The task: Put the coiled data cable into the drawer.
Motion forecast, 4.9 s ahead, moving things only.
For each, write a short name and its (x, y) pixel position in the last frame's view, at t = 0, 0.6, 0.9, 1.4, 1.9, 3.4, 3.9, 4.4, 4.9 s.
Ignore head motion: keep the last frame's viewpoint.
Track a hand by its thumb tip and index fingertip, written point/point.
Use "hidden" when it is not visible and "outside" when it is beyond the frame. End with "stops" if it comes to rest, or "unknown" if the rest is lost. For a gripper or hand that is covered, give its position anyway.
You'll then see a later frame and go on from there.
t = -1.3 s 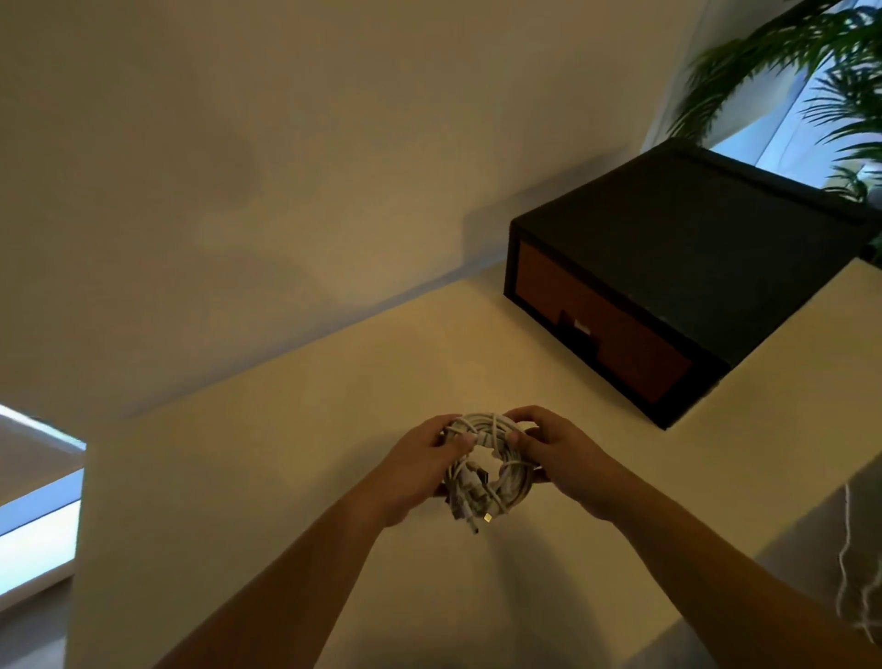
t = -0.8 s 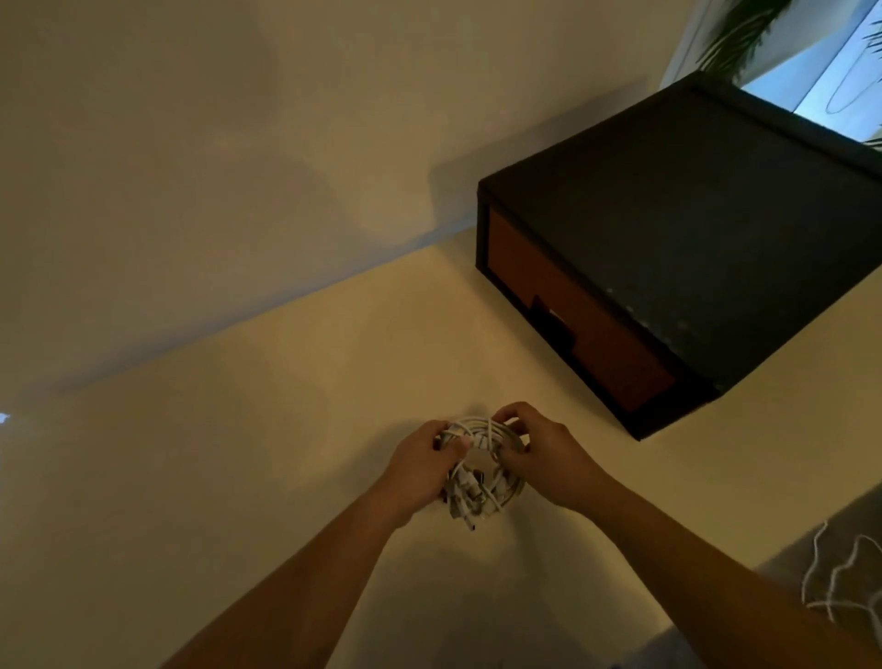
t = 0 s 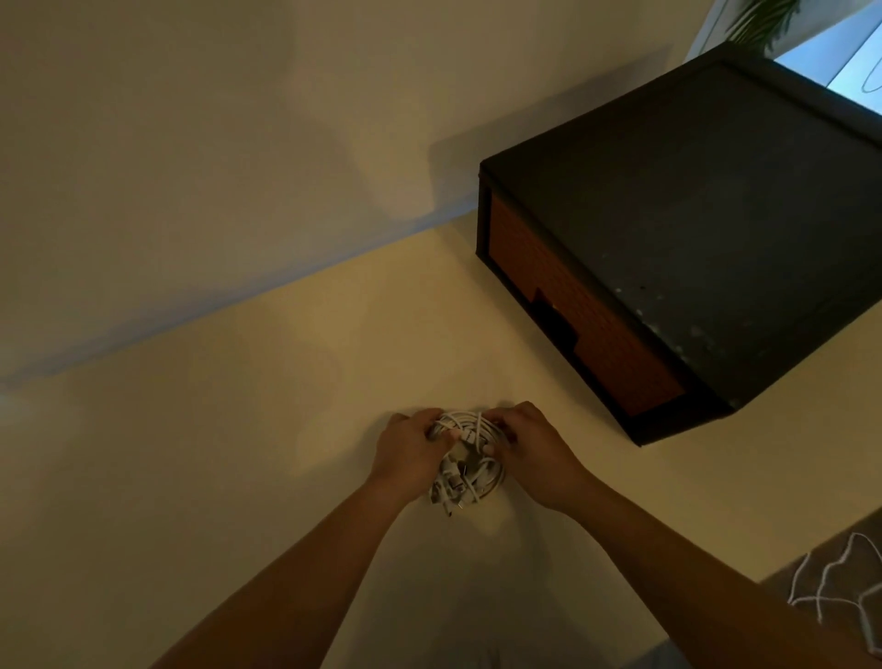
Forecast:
coiled white data cable: (466, 459) (468, 480) (468, 480) (468, 480) hidden (443, 514) (386, 554) (418, 402) (516, 304)
reddish-brown drawer: (575, 303) (575, 303) (575, 303) (559, 289) (565, 287) (496, 364) stops
left hand: (456, 429)/(443, 413) (453, 401)/(438, 378) (542, 349)/(532, 334) (593, 333)/(590, 342) (601, 328)/(610, 327) (454, 479)/(433, 456) (389, 501)/(400, 470) (439, 331)/(424, 294) (491, 281)/(491, 270)
right hand: (488, 444)/(480, 413) (499, 429)/(494, 378) (581, 331)/(577, 274) (607, 322)/(605, 261) (607, 319)/(607, 258) (452, 486)/(434, 442) (400, 552)/(407, 472) (455, 406)/(463, 305) (502, 354)/(520, 269)

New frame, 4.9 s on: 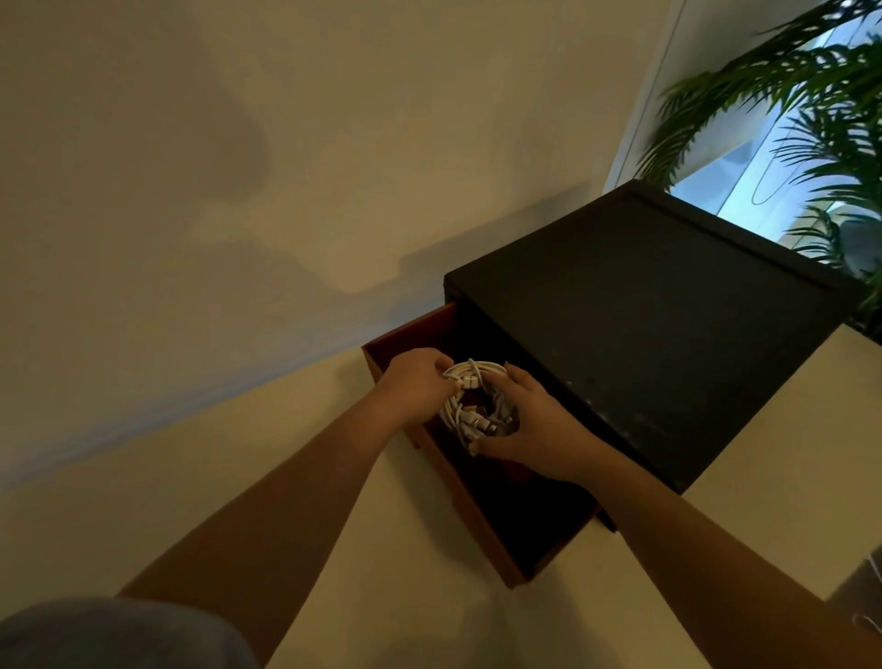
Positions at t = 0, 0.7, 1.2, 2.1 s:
coiled white data cable: (477, 403) (461, 366) (477, 398) (477, 398)
reddish-brown drawer: (475, 462) (475, 462) (472, 458) (496, 430)
left hand: (458, 378)/(458, 367) (451, 390)/(451, 393) (426, 408)/(383, 354) (544, 455)/(468, 384)
right hand: (471, 446)/(483, 366) (455, 439)/(453, 369) (496, 411)/(480, 365) (574, 419)/(567, 364)

